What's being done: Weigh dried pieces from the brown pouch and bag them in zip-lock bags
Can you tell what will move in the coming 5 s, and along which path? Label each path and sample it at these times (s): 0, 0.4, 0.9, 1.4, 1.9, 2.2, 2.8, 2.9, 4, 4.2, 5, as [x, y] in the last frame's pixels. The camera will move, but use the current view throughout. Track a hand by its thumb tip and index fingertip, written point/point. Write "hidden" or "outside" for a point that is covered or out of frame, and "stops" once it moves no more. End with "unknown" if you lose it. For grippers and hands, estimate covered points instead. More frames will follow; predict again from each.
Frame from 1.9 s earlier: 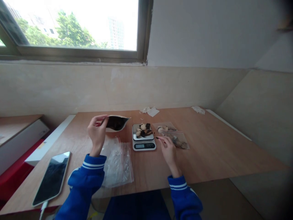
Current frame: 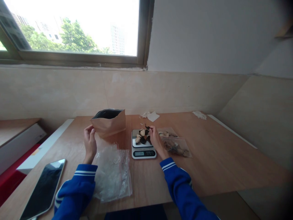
clear zip-lock bag: [114, 174] [114, 174] [114, 174] [114, 174] [114, 174] [114, 174] [114, 170] [115, 170] [122, 153] [125, 152] [129, 148]
narrow dark dried slice: hidden hidden [152, 134] [150, 140] [157, 148] [165, 154] [162, 152] stops
left hand: [93, 129]/[94, 126] [94, 129]/[94, 126] [95, 130]/[94, 127] [96, 132]/[95, 128] [99, 135]/[97, 132] [110, 143]/[111, 142] [128, 164]/[126, 170] [127, 162]/[126, 168] [122, 139]/[120, 147] [125, 137]/[124, 145] [123, 140]/[123, 147]
right hand: [150, 130]/[148, 128] [150, 133]/[148, 132] [154, 136]/[151, 135] [151, 143]/[149, 139] [158, 148]/[156, 148] [163, 151]/[161, 150] [163, 152]/[161, 151] [163, 152]/[161, 151] [152, 140]/[148, 136] [152, 141]/[148, 139] [138, 135]/[137, 134]

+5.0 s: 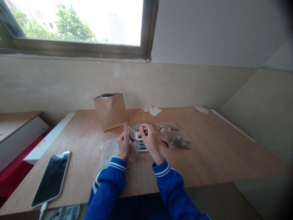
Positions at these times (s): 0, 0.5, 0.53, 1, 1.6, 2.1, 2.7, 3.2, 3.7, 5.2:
handful of dried slices: [144, 133] [142, 135] [142, 135] [148, 133] [139, 130] [136, 133] [135, 147] [133, 145] [132, 143] hidden
small bunch of dried slices: [147, 126] [147, 126] [147, 126] [147, 126] [147, 126] [147, 126] [147, 126] [145, 126] [144, 124] [126, 129]
right hand: [141, 128]/[140, 127] [140, 136]/[138, 131] [141, 136]/[138, 131] [148, 135]/[144, 131] [134, 132]/[134, 128] [132, 135]/[133, 134] [132, 139]/[135, 147] [143, 128]/[144, 122] [143, 125]/[141, 122] [125, 131]/[126, 129]

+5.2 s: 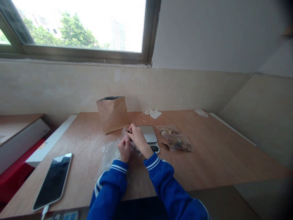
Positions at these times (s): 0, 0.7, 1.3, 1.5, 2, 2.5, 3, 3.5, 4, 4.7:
clear zip-lock bag: [131, 143] [131, 141] [133, 137] [142, 136] [143, 145] [143, 147] [143, 147] [143, 147] [143, 148] [143, 150]
handful of dried slices: hidden [134, 145] [137, 139] [144, 138] [144, 148] [145, 149] [144, 149] [144, 150] [144, 150] [144, 152]
small bunch of dried slices: [128, 131] [125, 136] [126, 136] [135, 139] [136, 148] [137, 150] [136, 150] [136, 151] [137, 152] [136, 154]
left hand: [127, 137]/[129, 145] [126, 138]/[130, 144] [124, 141]/[129, 139] [124, 136]/[124, 131] [131, 135]/[134, 139] [130, 136]/[133, 138] [129, 136]/[131, 138] [130, 137]/[130, 139] stops
right hand: [127, 133]/[128, 131] [129, 132]/[124, 133] [145, 133]/[141, 134] [156, 131]/[151, 132] [157, 139]/[151, 140] [158, 139]/[153, 139] [156, 139]/[154, 138] [157, 140]/[155, 140] [157, 142]/[155, 141] [157, 141]/[155, 143]

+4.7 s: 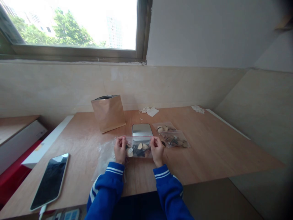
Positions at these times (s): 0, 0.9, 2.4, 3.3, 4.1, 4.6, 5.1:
left hand: [125, 138]/[125, 139] [124, 138]/[123, 138] [131, 141]/[130, 141] [133, 142]/[132, 143] [135, 142]/[134, 142] [135, 143]/[136, 143] [137, 144]/[136, 145]
right hand: [152, 138]/[151, 140] [147, 139]/[145, 139] [147, 139]/[145, 138] [145, 140]/[144, 140] [143, 142]/[142, 142] [141, 143]/[141, 143] [141, 144]/[140, 145]

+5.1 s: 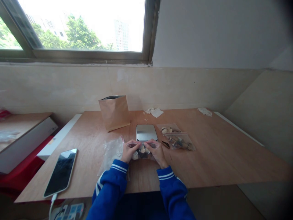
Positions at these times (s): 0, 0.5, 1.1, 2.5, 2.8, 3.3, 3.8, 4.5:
clear zip-lock bag: [142, 151] [142, 152] [142, 151] [143, 151] [150, 151] [188, 155] [188, 145] [188, 145]
narrow dark dried slice: [166, 145] [166, 145] [166, 145] [166, 145] [166, 145] [166, 145] [166, 145] [154, 129]
handful of dried slices: [142, 153] [142, 154] [142, 153] [143, 153] [151, 153] [190, 157] [188, 152] [187, 146]
small bunch of dried slices: [136, 155] [136, 156] [136, 155] [134, 155] [143, 155] [185, 157] [183, 151] [180, 144]
left hand: [141, 144]/[140, 145] [143, 145]/[142, 146] [141, 144]/[140, 145] [124, 137]/[136, 142] [124, 136]/[138, 142] [130, 137]/[139, 143] stops
right hand: [145, 144]/[144, 145] [144, 145]/[143, 146] [145, 143]/[144, 145] [157, 137]/[148, 146] [166, 136]/[160, 143] [199, 144]/[203, 142] [172, 139]/[178, 133] [159, 131]/[155, 131]

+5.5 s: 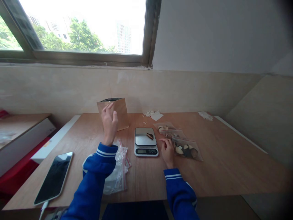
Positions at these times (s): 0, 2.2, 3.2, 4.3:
brown paper pouch: [114, 114] [121, 138] [122, 137] [117, 131]
left hand: [115, 112]/[114, 104] [114, 149]/[117, 144] [115, 146]/[116, 142] [105, 133]/[105, 128]
right hand: [164, 143]/[159, 140] [119, 150]/[113, 142] [124, 155]/[118, 149] [147, 139]/[146, 136]

